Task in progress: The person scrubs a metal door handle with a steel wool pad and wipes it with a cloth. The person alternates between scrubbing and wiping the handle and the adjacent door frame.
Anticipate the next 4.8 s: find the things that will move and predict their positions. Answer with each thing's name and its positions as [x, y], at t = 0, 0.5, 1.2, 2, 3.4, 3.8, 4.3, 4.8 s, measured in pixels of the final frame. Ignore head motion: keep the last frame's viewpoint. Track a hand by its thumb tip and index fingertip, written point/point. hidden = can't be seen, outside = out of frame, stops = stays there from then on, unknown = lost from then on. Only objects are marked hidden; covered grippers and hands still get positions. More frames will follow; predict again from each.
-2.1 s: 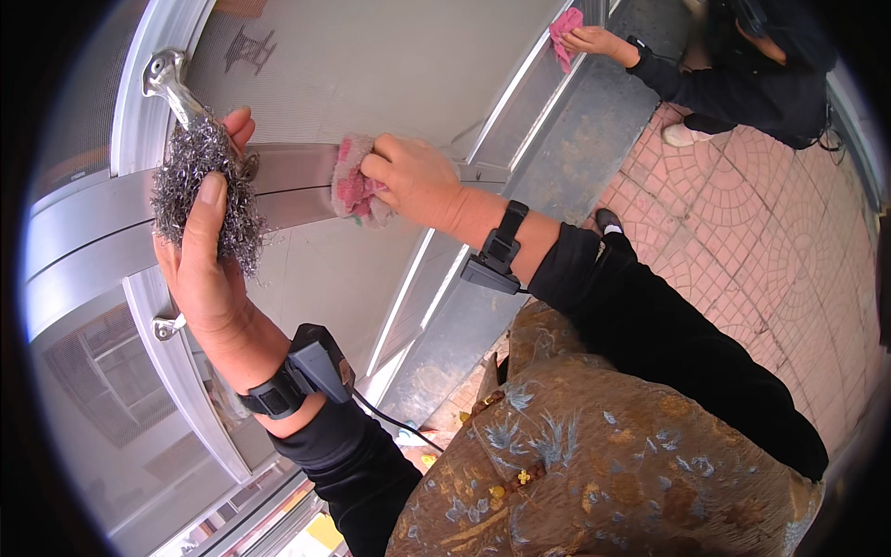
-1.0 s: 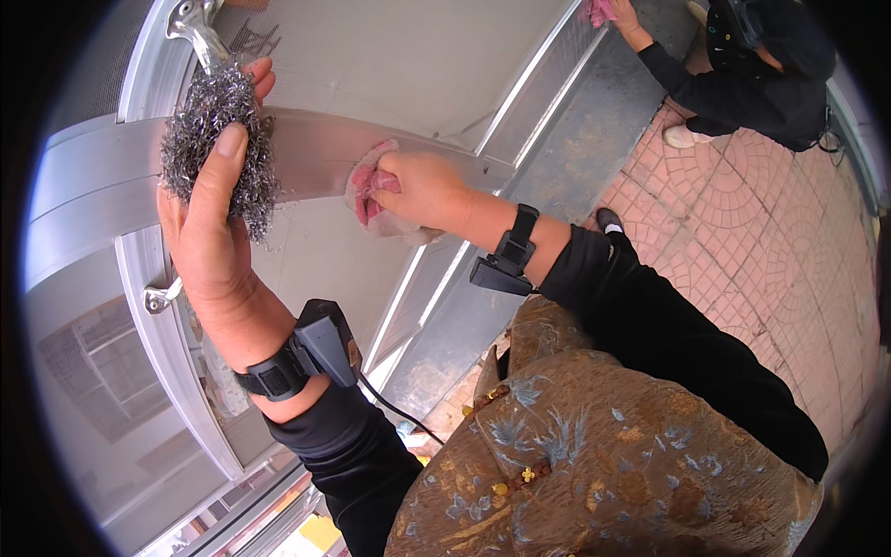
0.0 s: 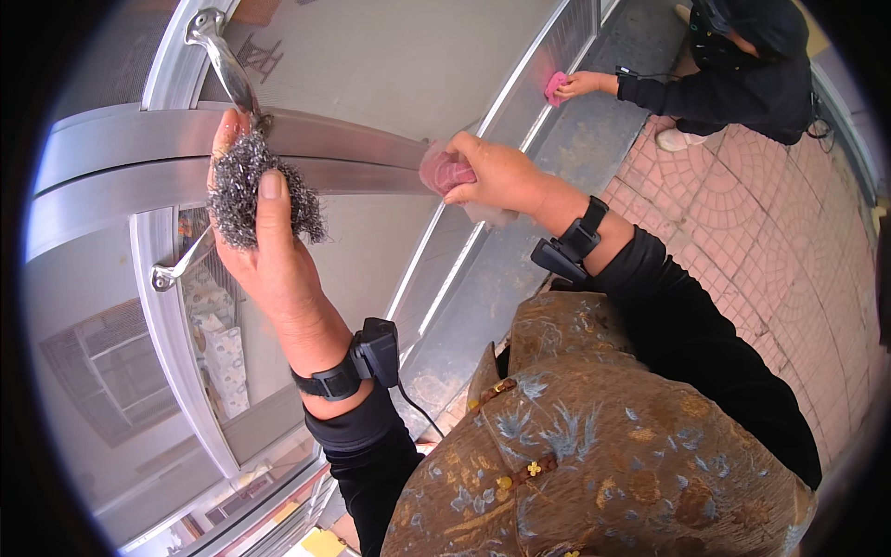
steel wool pad: [262, 195] [423, 236] [473, 296] [447, 185] [384, 184] [386, 182] [402, 184] [413, 179]
pink floral cloth: [455, 177] [463, 246] [422, 211] [376, 286] [291, 248] [290, 246] [284, 242] [284, 240]
left hand: [277, 165]/[240, 122] [389, 243]/[411, 210] [458, 297]/[463, 267] [363, 262]/[329, 238] [259, 223]/[236, 205] [260, 220]/[237, 204] stops
right hand: [445, 203]/[449, 153] [428, 259]/[412, 203] [417, 214]/[422, 166] [440, 170]/[434, 161] [382, 178]/[391, 163] [379, 173]/[390, 160] [392, 178]/[401, 162] [396, 172]/[408, 157]

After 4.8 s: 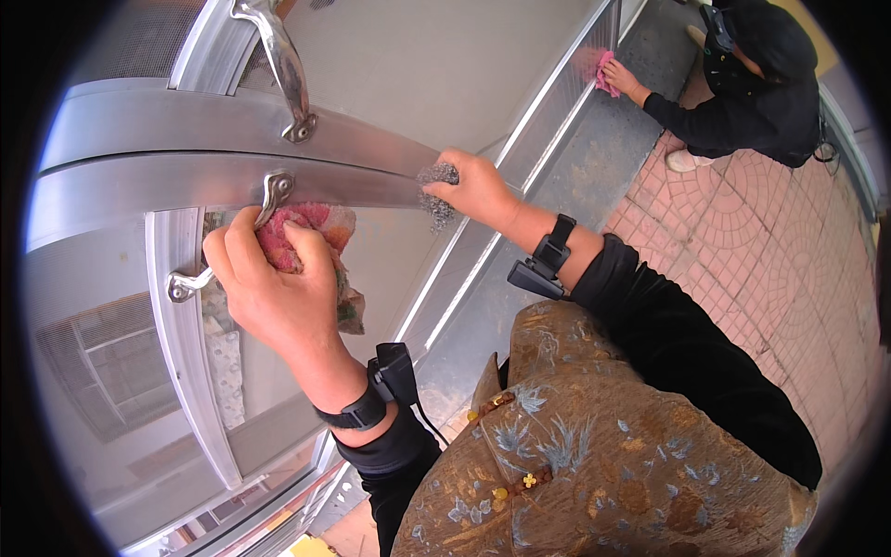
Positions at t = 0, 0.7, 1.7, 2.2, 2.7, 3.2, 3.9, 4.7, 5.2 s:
steel wool pad: [439, 194] [452, 178] [396, 130] [364, 250] [371, 227] [195, 192] [318, 150] [322, 144] [325, 140]
pink floral cloth: [312, 252] [318, 251] [471, 265] [451, 266] [436, 104] [425, 107] [437, 123] [480, 142] [455, 139]
aluminium screen door with handle: [313, 31] [313, 31] [313, 31] [313, 31] [313, 31] outside outside outside outside
aluminium screen door with handle: [198, 351] [197, 357] [189, 369] stops
left hand: [285, 225]/[256, 207] [296, 228]/[263, 211] [453, 238]/[438, 240] [378, 244]/[349, 238] [362, 229]/[348, 224] [238, 209]/[172, 211] [361, 187]/[329, 157] unknown
right hand: [422, 186]/[433, 172] [440, 173]/[449, 158] [421, 142]/[394, 110] [453, 285]/[375, 209] [416, 106]/[369, 50] [347, 76]/[317, 70] [360, 96]/[336, 84] [402, 116]/[372, 87] [375, 106]/[347, 79]

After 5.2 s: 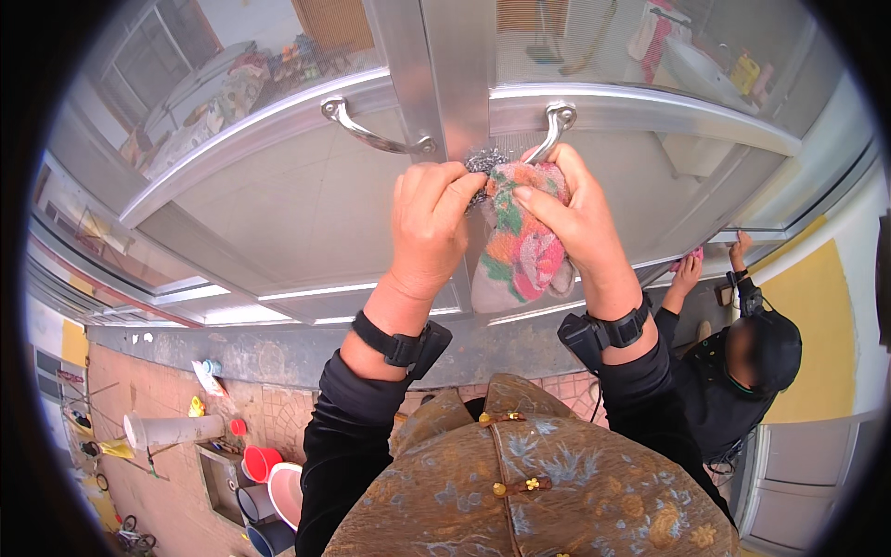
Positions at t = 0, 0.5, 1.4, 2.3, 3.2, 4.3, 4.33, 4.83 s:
steel wool pad: [484, 170] [445, 154] [463, 228] [430, 240] [441, 284] [398, 237] [397, 234] hidden
pink floral cloth: [523, 234] [519, 223] [518, 216] [517, 282] [430, 250] [419, 301] [419, 296] [492, 112]
aluminium screen door with handle: [620, 120] [612, 115] [613, 106] [597, 103] stops
left hand: [453, 194]/[475, 171] [444, 182]/[445, 154] [468, 250]/[472, 236] [436, 245]/[428, 217] [436, 281]/[427, 268] [408, 284]/[411, 253] [408, 279]/[409, 248] [367, 184]/[378, 152]
right hand: [518, 188]/[521, 163] [514, 176]/[519, 152] [521, 175]/[526, 152] [505, 255]/[507, 243] [444, 289]/[452, 262] [400, 252]/[409, 215] [406, 262]/[414, 213] [472, 128]/[521, 59]

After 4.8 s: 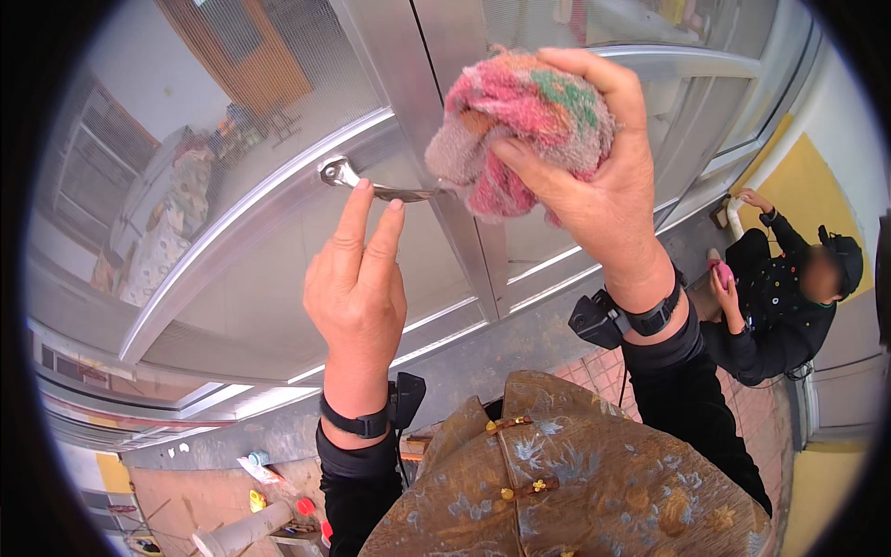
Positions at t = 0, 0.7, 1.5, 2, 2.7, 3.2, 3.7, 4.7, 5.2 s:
steel wool pad: hidden hidden hidden hidden hidden hidden [487, 222] [459, 250] [458, 252]
pink floral cloth: [518, 134] [490, 149] [482, 192] [495, 250] [490, 215] [534, 262] [522, 181] [548, 198] [493, 248]
left hand: [380, 246]/[384, 209] [397, 204]/[399, 183] [397, 207]/[400, 186] [396, 203]/[398, 182] [389, 211]/[399, 187] [387, 211]/[397, 173] [481, 202]/[497, 133] [438, 222]/[448, 174] [435, 225]/[450, 176]
right hand: [496, 156]/[535, 66] [441, 197]/[419, 169] [456, 232]/[436, 221] [473, 276]/[463, 270] [483, 224]/[480, 210] [528, 254]/[534, 229] [512, 185]/[532, 150] [531, 200]/[545, 171] [491, 259]/[487, 246]

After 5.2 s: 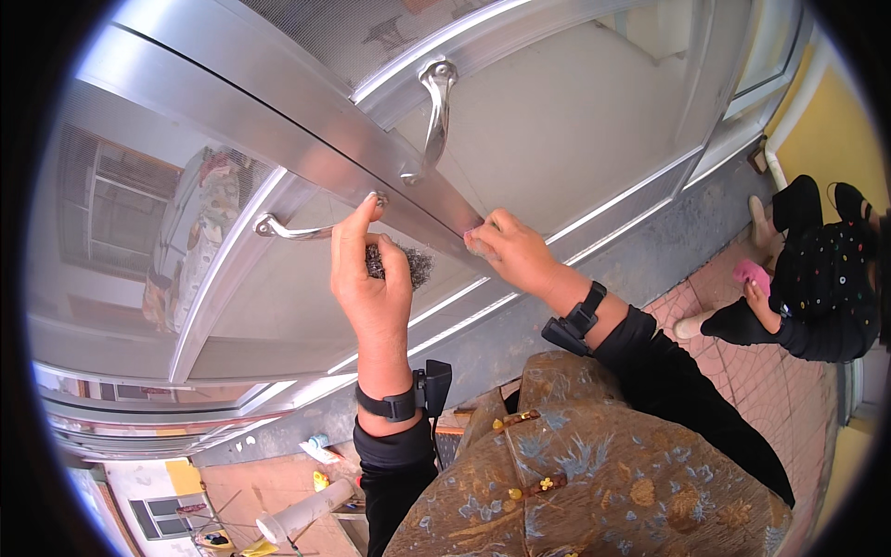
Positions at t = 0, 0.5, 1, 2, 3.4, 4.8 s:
steel wool pad: [400, 266] [408, 271] [404, 268] [405, 258] [407, 249] [413, 238]
pink floral cloth: [475, 237] [470, 218] [429, 193] [491, 258] [484, 280] [506, 284]
aluminium screen door with handle: [494, 56] [490, 56] [501, 78] [487, 105] [487, 145] [481, 148]
left hand: [377, 241]/[373, 195] [391, 218]/[410, 152] [398, 220]/[418, 159] [398, 218]/[415, 152] [399, 209]/[417, 149] [407, 204]/[410, 144]
right hand: [474, 248]/[468, 236] [456, 247]/[447, 236] [428, 229]/[420, 219] [488, 262]/[486, 253] [483, 284]/[495, 269] [513, 271]/[522, 268]

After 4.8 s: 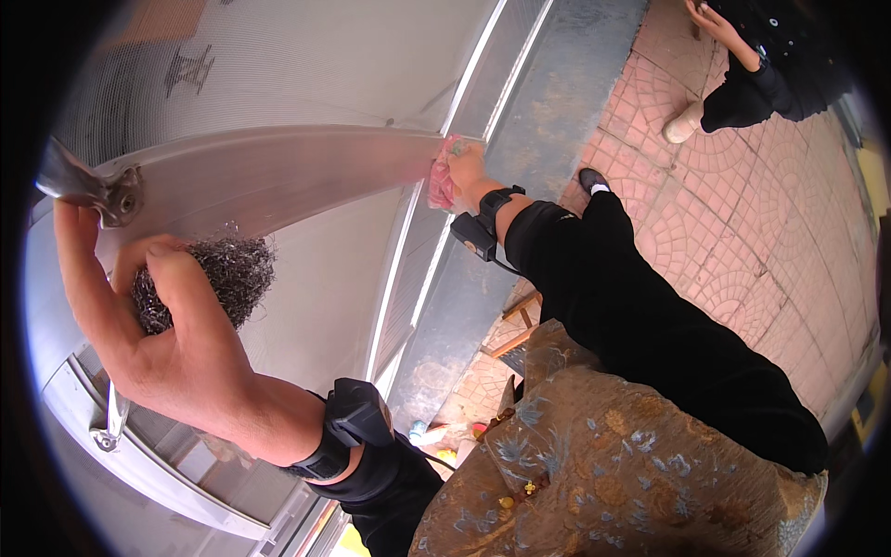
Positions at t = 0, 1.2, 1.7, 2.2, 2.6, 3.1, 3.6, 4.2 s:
steel wool pad: [209, 283] [204, 288] [214, 286] [218, 303] [221, 278] [219, 277] stops
pink floral cloth: [448, 174] [427, 174] [447, 187] [356, 203] [415, 178] [374, 196] [391, 193] [397, 193]
aluminium screen door with handle: [174, 70] [117, 89] [130, 101] [132, 124] [150, 127] [138, 89] [138, 80] [121, 88]
left hand: [156, 255]/[78, 200] [157, 257]/[75, 198] [158, 260]/[79, 207] [165, 259]/[77, 194] [168, 239]/[87, 185] [162, 246]/[84, 186] [160, 242]/[79, 179] [164, 244]/[76, 183]
right hand: [445, 155]/[452, 144] [430, 139]/[445, 126] [438, 161]/[444, 156] [341, 182]/[352, 156] [407, 150]/[419, 128] [375, 172]/[383, 149] [384, 165]/[388, 147] [372, 169]/[381, 152]

